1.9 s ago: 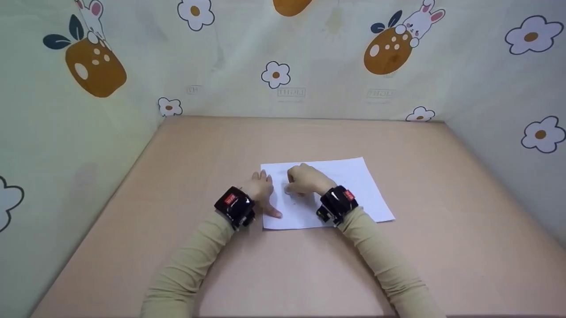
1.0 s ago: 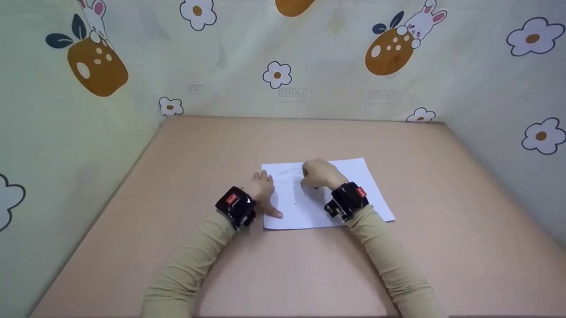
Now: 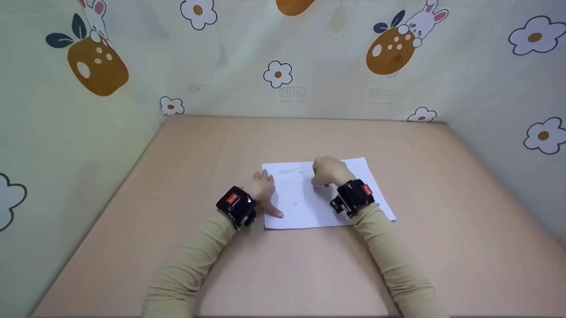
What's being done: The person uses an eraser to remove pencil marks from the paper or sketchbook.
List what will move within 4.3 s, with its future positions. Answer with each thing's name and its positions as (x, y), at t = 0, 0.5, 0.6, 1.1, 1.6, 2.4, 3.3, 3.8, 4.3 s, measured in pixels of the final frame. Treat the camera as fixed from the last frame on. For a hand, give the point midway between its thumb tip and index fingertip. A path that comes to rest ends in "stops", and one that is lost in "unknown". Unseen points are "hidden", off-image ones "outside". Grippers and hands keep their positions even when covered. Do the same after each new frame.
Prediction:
small white eraser: (314, 185) (316, 186) (307, 184) (307, 184) (305, 183) (281, 184) hidden hidden hidden
right hand: (313, 185) (316, 186) (311, 186) (311, 185) (309, 185) (281, 186) (290, 182) stops

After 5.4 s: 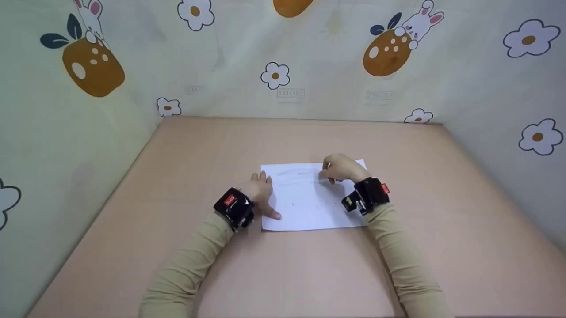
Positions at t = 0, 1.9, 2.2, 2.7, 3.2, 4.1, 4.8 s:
small white eraser: (321, 179) hidden (329, 186) (324, 184) (323, 184) hidden (333, 185)

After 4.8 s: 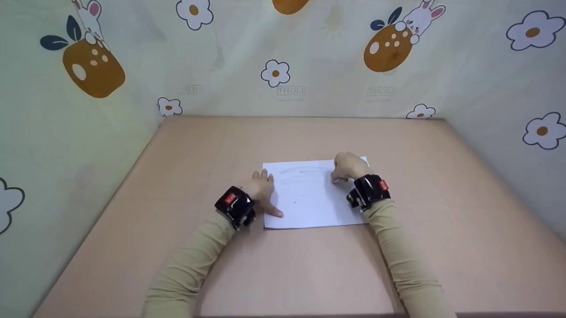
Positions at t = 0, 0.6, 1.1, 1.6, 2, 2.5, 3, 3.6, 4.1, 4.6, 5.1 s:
small white eraser: (334, 182) (346, 183) (336, 183) (331, 183) (345, 182) (351, 183) (340, 164) (301, 186) (311, 192) (300, 188) (298, 187)
white sheet of paper: (324, 193) (324, 193) (325, 193) (325, 193) (325, 194) (327, 195) (329, 197) (336, 200) stops
right hand: (334, 182) (344, 182) (338, 184) (331, 183) (341, 182) (349, 179) (339, 166) (298, 185) (309, 191) (301, 187) (300, 186)

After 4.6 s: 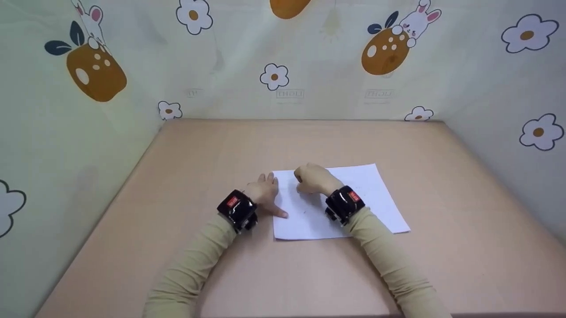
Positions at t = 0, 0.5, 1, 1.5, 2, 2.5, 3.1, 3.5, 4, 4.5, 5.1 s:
small white eraser: (299, 190) (297, 189) (300, 187) (316, 191) (317, 194) (322, 194) (290, 183) (294, 192) (291, 185) (290, 183) (291, 190)
right hand: (300, 189) (299, 188) (304, 188) (316, 188) (315, 191) (321, 192) (288, 184) (293, 188) (291, 186) stops

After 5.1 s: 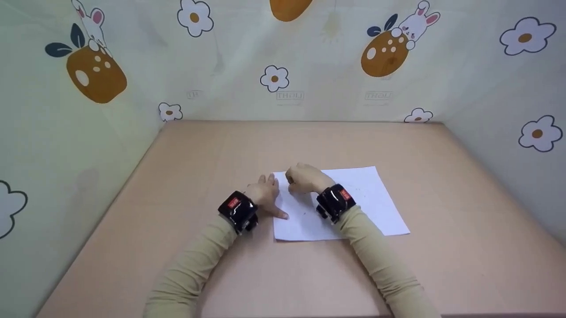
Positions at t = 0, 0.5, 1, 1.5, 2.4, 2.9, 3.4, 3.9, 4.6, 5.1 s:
small white eraser: (291, 192) (292, 196) (289, 186) (293, 193) (291, 190) (281, 190) (281, 187) (288, 191) (290, 191) (285, 193)

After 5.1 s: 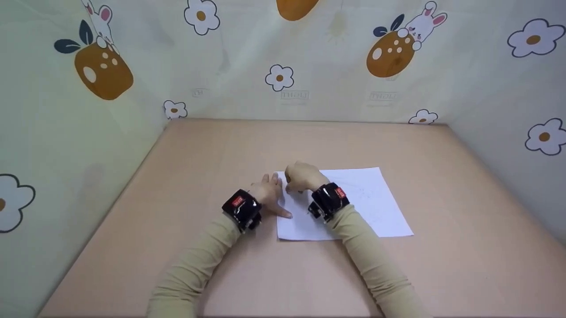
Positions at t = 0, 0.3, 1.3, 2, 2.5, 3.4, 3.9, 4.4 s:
small white eraser: (288, 192) (287, 192) (285, 191) (283, 193) (290, 192) (302, 190) (295, 191) hidden

